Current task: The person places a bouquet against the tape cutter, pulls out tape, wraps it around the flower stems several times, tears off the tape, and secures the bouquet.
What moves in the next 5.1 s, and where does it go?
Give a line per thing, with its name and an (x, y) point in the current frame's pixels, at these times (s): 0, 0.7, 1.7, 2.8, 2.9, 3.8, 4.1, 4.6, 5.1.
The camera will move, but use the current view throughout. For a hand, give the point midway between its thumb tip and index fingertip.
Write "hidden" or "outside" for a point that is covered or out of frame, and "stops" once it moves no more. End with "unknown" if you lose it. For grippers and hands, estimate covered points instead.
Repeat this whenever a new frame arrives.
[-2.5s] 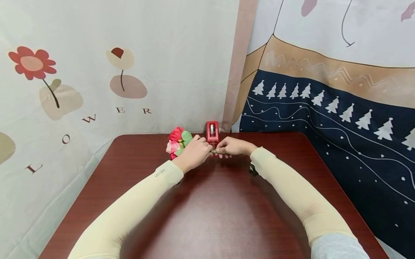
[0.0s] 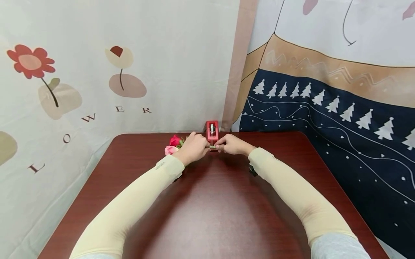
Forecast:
bouquet of red and pink roses: (178, 145) (181, 141) (181, 141) (180, 142) (181, 142) (179, 139) (179, 138) (185, 135) (201, 126)

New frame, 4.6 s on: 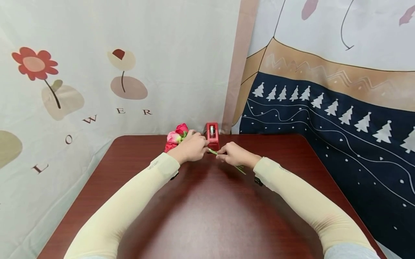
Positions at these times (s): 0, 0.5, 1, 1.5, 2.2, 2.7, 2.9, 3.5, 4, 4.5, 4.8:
bouquet of red and pink roses: (185, 137) (201, 128) (199, 124) (200, 128) (202, 129) (200, 130) (201, 131) (201, 130) (202, 131) (199, 132) (198, 133)
left hand: (203, 149) (204, 146) (203, 139) (204, 143) (205, 143) (203, 146) (203, 146) (203, 145) (204, 147) (201, 148) (197, 148)
right hand: (211, 158) (212, 148) (208, 148) (208, 149) (209, 150) (207, 153) (206, 153) (207, 153) (207, 155) (203, 156) (198, 158)

